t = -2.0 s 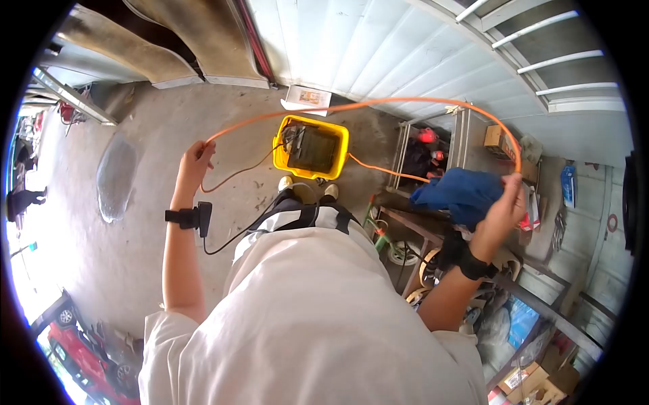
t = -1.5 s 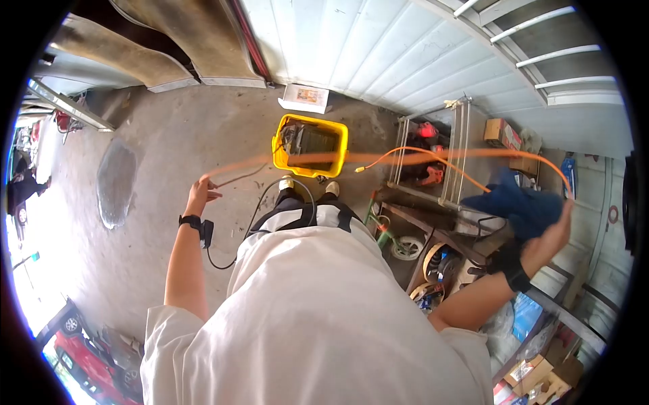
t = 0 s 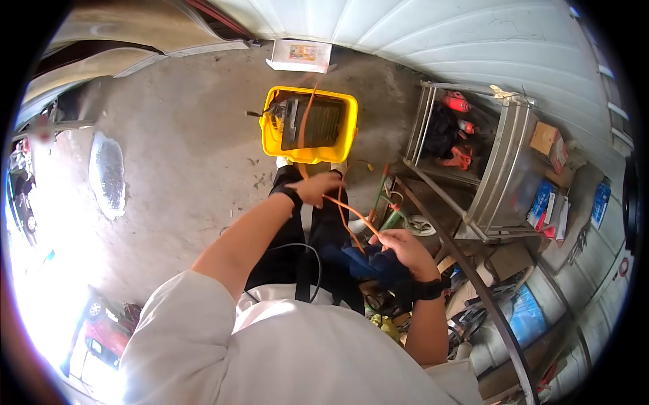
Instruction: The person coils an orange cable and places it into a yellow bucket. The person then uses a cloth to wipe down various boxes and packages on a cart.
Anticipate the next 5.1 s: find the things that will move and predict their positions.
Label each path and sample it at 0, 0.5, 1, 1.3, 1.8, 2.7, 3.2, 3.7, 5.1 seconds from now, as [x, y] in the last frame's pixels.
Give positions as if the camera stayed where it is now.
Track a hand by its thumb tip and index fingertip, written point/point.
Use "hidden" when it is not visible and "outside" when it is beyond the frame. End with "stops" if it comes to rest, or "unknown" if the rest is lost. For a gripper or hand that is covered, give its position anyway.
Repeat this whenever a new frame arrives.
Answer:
orange cable: [340, 204] [379, 165] [404, 250] [399, 246] [477, 233] [391, 175] [354, 171] [338, 127] [291, 192]
dark blue cloth: [370, 263] [435, 279] [478, 297] [490, 300] [496, 348] [456, 314] [413, 269] [381, 238] [349, 225]
left hand: [322, 205]/[344, 186] [310, 131]/[318, 131] [356, 279]/[353, 281] [290, 218]/[290, 211] [228, 131]/[248, 129] [259, 171]/[257, 166] [299, 142]/[296, 126] [344, 240]/[348, 217] [204, 224]/[215, 217]
right hand: [380, 237]/[372, 244] [483, 277]/[460, 275] [526, 288]/[519, 279] [550, 319]/[552, 303] [549, 361]/[546, 350] [504, 302]/[500, 293] [448, 247]/[436, 245] [401, 222]/[386, 215] [358, 205]/[359, 196]

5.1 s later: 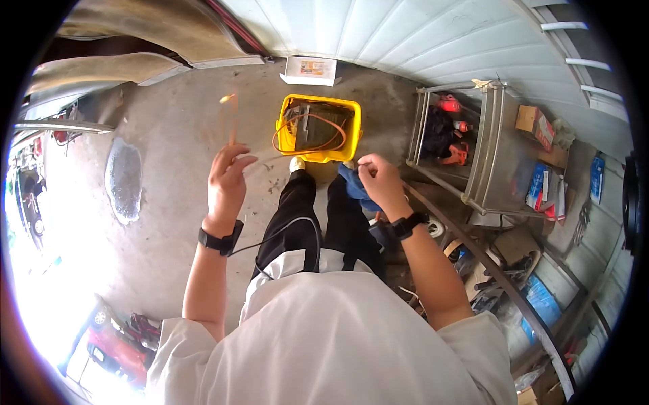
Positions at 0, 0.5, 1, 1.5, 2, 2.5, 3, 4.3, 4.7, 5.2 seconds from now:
orange cable: [309, 149] [320, 151] [337, 110] [327, 127] [319, 123] [318, 138] [319, 124] [303, 147] stops
dark blue cloth: [356, 186] [353, 172] [363, 199] [356, 193] [364, 198] [354, 161] [335, 147] [207, 191] [195, 191] [176, 202]
left hand: [239, 168]/[251, 158] [302, 201]/[310, 193] [315, 185]/[322, 167] [280, 156]/[284, 152] [290, 144]/[297, 137] [307, 160]/[310, 157] [301, 132]/[307, 121] [206, 196]/[200, 182] [183, 196]/[178, 183] [162, 207]/[157, 196]
right hand: [362, 168]/[362, 162] [358, 145]/[362, 142] [377, 153]/[375, 167] [362, 163]/[354, 177] [361, 168]/[369, 156] [360, 155]/[365, 157] [335, 132]/[339, 136] outside [344, 384]/[336, 377] [328, 347]/[326, 335]

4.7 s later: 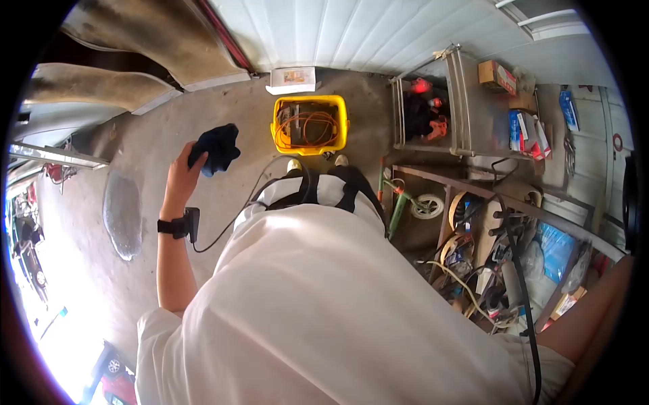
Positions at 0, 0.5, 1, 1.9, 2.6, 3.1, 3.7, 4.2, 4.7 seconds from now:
dark blue cloth: [216, 149] [197, 161] [219, 133] [395, 43] [465, 35] [485, 46] [522, 73] [509, 91] [510, 77]
left hand: [204, 152]/[199, 144] [183, 165]/[177, 159] [202, 131]/[197, 127] [382, 40]/[372, 33] [464, 32]/[460, 28] [484, 43]/[482, 41] [521, 70]/[521, 67] [522, 81]/[519, 79] [489, 75]/[496, 67]
right hand: [409, 255]/[399, 236] [377, 225]/[371, 205] [401, 174]/[396, 155] [518, 108]/[511, 98] [559, 107]/[553, 96] [552, 98]/[548, 93] [588, 119]/[585, 110] [506, 103]/[503, 104] [505, 70]/[511, 75]

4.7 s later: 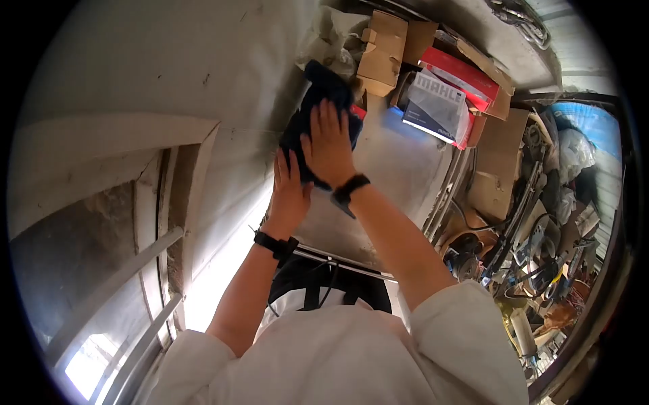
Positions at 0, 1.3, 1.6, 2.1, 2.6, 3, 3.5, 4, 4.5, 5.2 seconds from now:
dark blue cloth: [319, 122] [400, 176] [358, 167] [360, 178] [353, 153] [386, 190] [370, 197] [363, 161] [368, 213] [347, 207]
red and black cardboard box: [340, 124] [333, 139] [329, 152] [327, 162] [324, 166] [307, 171] [314, 166] [333, 192] [319, 197] [326, 176]
left hand: [309, 185]/[293, 157] [347, 164]/[319, 111] [328, 184]/[305, 147] [329, 183]/[302, 148] [331, 179]/[306, 149] [308, 183]/[281, 156] [336, 181]/[295, 138] [342, 207]/[314, 165] [334, 206]/[315, 160] [324, 119]/[318, 105]
right hand: [303, 139]/[316, 110] [400, 195]/[411, 175] [339, 198]/[340, 169] [350, 219]/[346, 199] [356, 174]/[358, 150] [393, 194]/[394, 177] [364, 203]/[365, 185] [365, 183]/[369, 158] [379, 224]/[380, 211] [321, 238]/[316, 222]

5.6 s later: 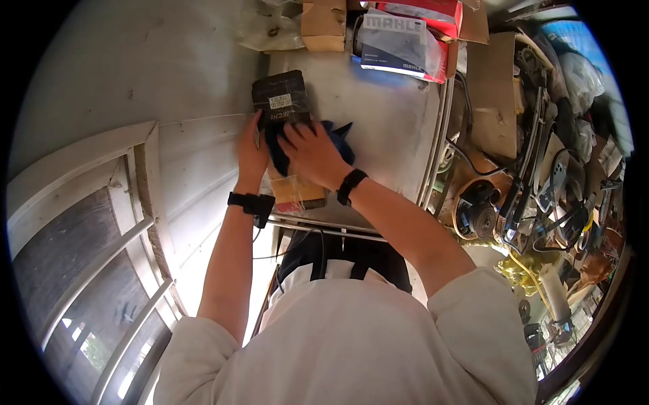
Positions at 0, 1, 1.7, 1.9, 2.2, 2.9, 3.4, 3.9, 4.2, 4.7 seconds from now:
dark blue cloth: [304, 145] [294, 75] [297, 153] [304, 159] [376, 158] [350, 120] [355, 128] [349, 174] [365, 155] [395, 158]
red and black cardboard box: [291, 152] [295, 156] [294, 164] [299, 152] [301, 155] [328, 166] [310, 154] [316, 137] [319, 141] [316, 147]
left hand: [266, 130]/[260, 111] [272, 135]/[261, 112] [273, 152]/[260, 128] [308, 168]/[274, 138] [324, 170]/[279, 136] [324, 186]/[291, 134] [334, 188]/[314, 155] [286, 139]/[292, 129] [297, 150]/[289, 127] [334, 193]/[313, 158]
right hand: [293, 154]/[282, 137] [289, 79]/[291, 68] [301, 161]/[295, 141] [312, 176]/[303, 160] [386, 158]/[384, 145] [353, 116]/[354, 100] [364, 121]/[362, 108] [359, 187]/[368, 168] [373, 145]/[376, 136] [400, 147]/[402, 128]

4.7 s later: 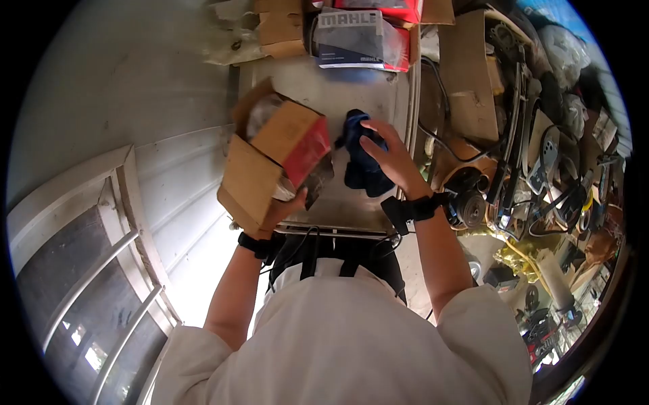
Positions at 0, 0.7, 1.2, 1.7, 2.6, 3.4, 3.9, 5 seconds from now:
red and black cardboard box: [282, 152] [278, 150] [280, 145] [299, 136] [286, 141] [285, 137] [293, 135] [539, 124]
left hand: [304, 195]/[280, 163] [284, 185]/[272, 160] [283, 194]/[246, 148] [310, 170]/[296, 126] [298, 170]/[292, 134] [294, 162]/[290, 127] [264, 159]/[255, 128] [276, 172]/[264, 141]
right hand: [362, 142]/[365, 122] [301, 172]/[313, 117] [309, 146]/[298, 134] [324, 147]/[331, 127] [312, 159]/[316, 135] [300, 137]/[303, 99] [305, 169]/[312, 102] [565, 148]/[548, 129]

